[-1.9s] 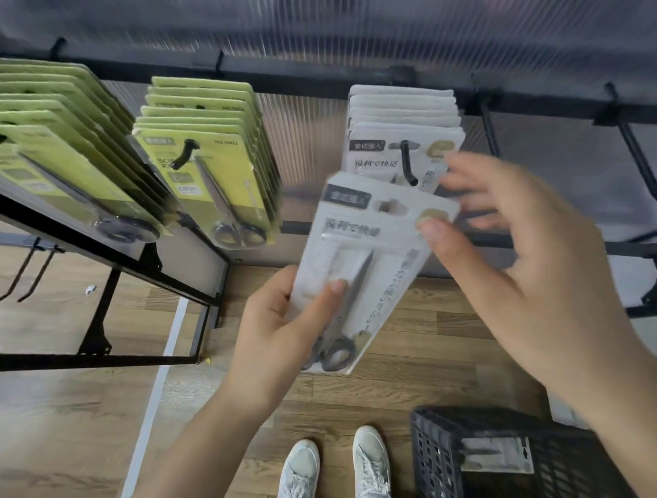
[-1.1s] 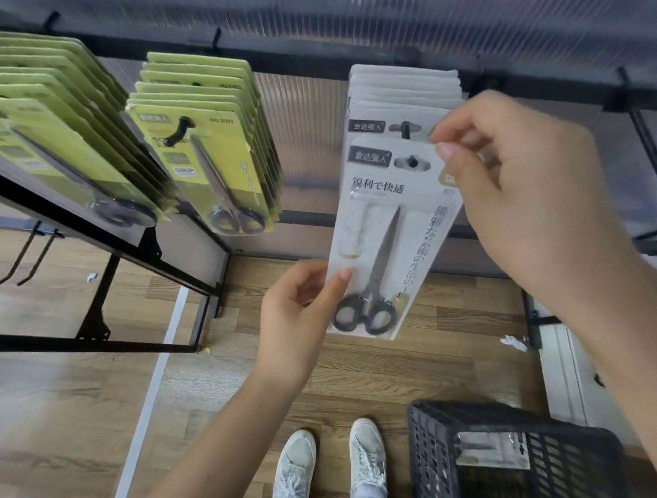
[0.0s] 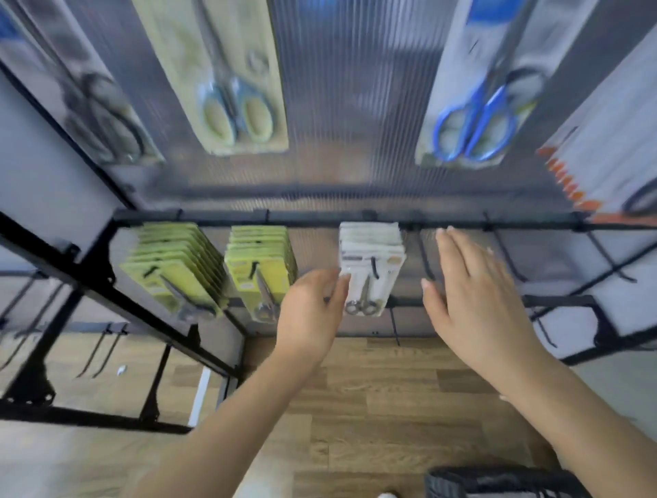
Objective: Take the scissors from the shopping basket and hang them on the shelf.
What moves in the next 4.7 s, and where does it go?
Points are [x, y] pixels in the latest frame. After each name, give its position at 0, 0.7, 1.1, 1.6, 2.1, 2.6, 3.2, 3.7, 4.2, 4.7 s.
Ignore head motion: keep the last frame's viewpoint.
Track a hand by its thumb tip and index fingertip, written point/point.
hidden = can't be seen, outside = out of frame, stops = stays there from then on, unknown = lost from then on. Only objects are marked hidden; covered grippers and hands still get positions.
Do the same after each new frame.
left hand: [344, 273]/[341, 270] outside outside outside outside outside outside outside outside/[520, 497] outside
right hand: [429, 283]/[444, 236] outside outside outside outside outside outside outside outside outside

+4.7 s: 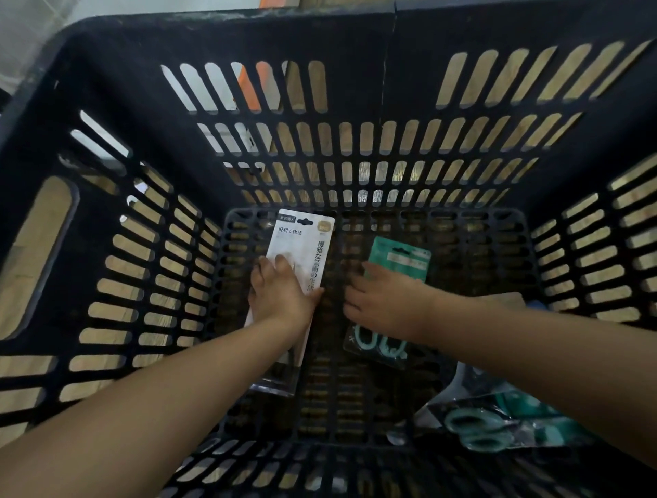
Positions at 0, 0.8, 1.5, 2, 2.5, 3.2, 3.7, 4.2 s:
long white pack of black scissors: [288, 298] [287, 300] [311, 278] [273, 246] [294, 295] outside hidden hidden
green pack of teal scissors: [389, 301] [386, 301] [394, 272] [390, 238] [392, 284] hidden hidden hidden
left hand: [319, 283]/[278, 252] [319, 279]/[262, 245] [313, 235]/[309, 224] [259, 207]/[273, 201] [282, 255]/[290, 258] [7, 50]/[64, 100] unknown
right hand: [364, 309]/[338, 296] [367, 308]/[416, 243] [412, 242]/[398, 246] [408, 201]/[392, 203] [398, 251]/[387, 256] [427, 94]/[401, 134] unknown

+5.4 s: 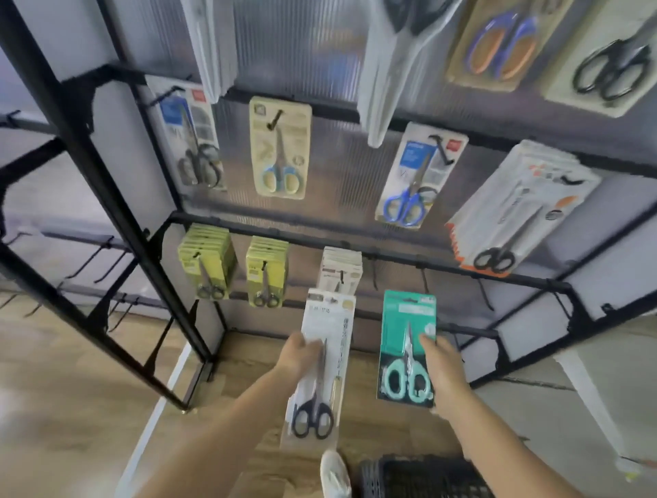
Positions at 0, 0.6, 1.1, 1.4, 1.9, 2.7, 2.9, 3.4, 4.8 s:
long white pack of black scissors: [321, 368] [339, 334] [334, 311] [334, 307] [339, 290] [339, 290] [339, 290] [339, 290] hidden
green pack of teal scissors: [408, 347] [402, 299] [402, 295] [401, 292] [408, 293] [496, 291] [582, 280] outside outside
left hand: [317, 340]/[312, 344] [331, 316]/[328, 320] [326, 302]/[321, 308] [329, 300]/[321, 305] [324, 324]/[316, 321] [457, 321]/[454, 322] [532, 309]/[533, 308] outside outside
right hand: [419, 335]/[412, 339] [412, 285]/[405, 292] [410, 280]/[405, 289] [408, 278]/[404, 286] [418, 281]/[411, 286] [524, 272]/[511, 274] [647, 241]/[637, 241] outside outside

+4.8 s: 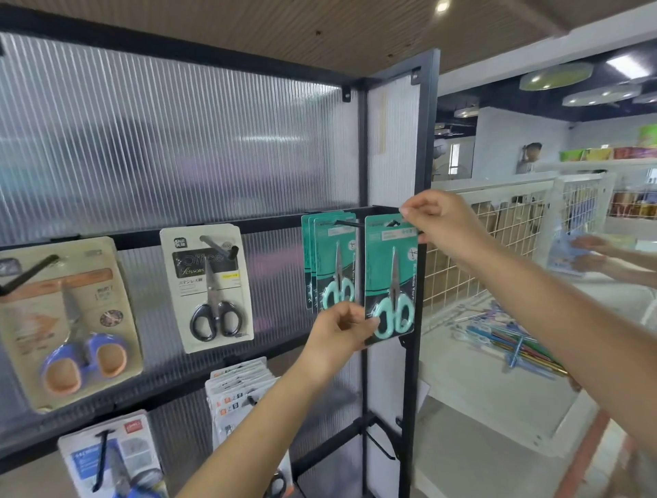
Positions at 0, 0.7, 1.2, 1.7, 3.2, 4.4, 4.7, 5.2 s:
green pack of teal scissors: [391, 277] [403, 279] [366, 277] [335, 266] hidden hidden hidden hidden
left hand: [377, 319]/[368, 324] [393, 316]/[386, 327] [346, 308]/[349, 319] [316, 289]/[315, 304] outside outside outside outside
right hand: [400, 205]/[400, 209] [402, 200]/[401, 203] [372, 212]/[375, 216] [352, 233]/[353, 208] outside outside outside outside

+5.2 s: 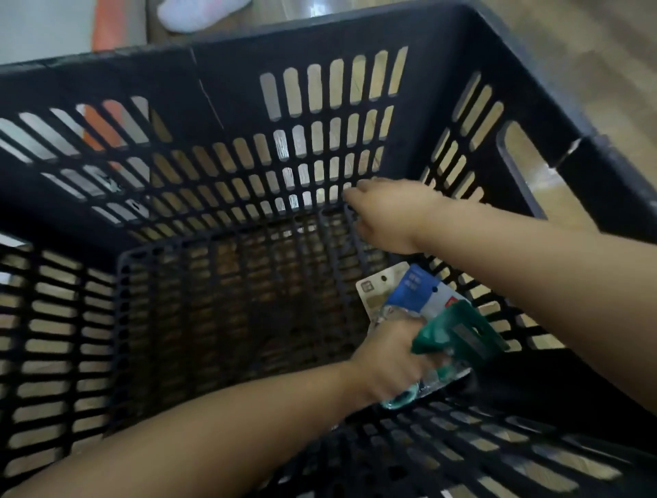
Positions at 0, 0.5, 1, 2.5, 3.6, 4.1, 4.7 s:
green pack of teal scissors: [441, 354] [258, 306] [245, 314] [226, 318] hidden hidden hidden
blue and white pack of large scissors: [414, 306] [414, 306] [383, 342] [304, 297] hidden hidden hidden
left hand: [448, 353]/[437, 354] [278, 288]/[276, 280] [263, 291]/[263, 285] [244, 292]/[245, 286] unknown
right hand: [357, 218]/[347, 196] [357, 259]/[357, 242] [386, 360]/[385, 327] [301, 300]/[343, 258] unknown

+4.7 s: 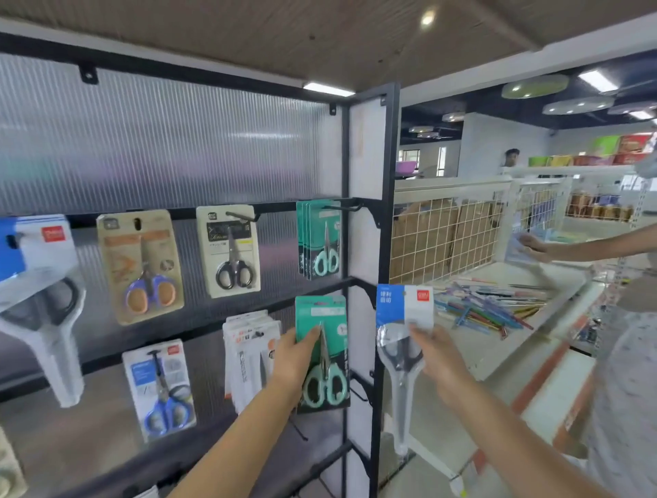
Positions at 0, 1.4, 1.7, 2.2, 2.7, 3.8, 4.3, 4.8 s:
green pack of teal scissors: [322, 352] [357, 249] [341, 245] [324, 239] stops
blue and white pack of large scissors: [402, 349] [412, 266] [406, 264] [385, 258] [389, 269] [135, 361] [40, 330] [41, 328]
left hand: [317, 330]/[321, 331] [351, 229]/[355, 232] [336, 226]/[341, 239] [318, 229]/[310, 250] [308, 254]/[304, 270] [137, 398]/[134, 419] [35, 372]/[44, 388] [28, 365]/[35, 384]
right hand: [408, 321]/[407, 326] [414, 244]/[414, 246] [408, 244]/[408, 249] [387, 238]/[388, 242] [392, 248]/[392, 248] [144, 270]/[159, 283] [45, 230]/[45, 237] [51, 223]/[54, 229]

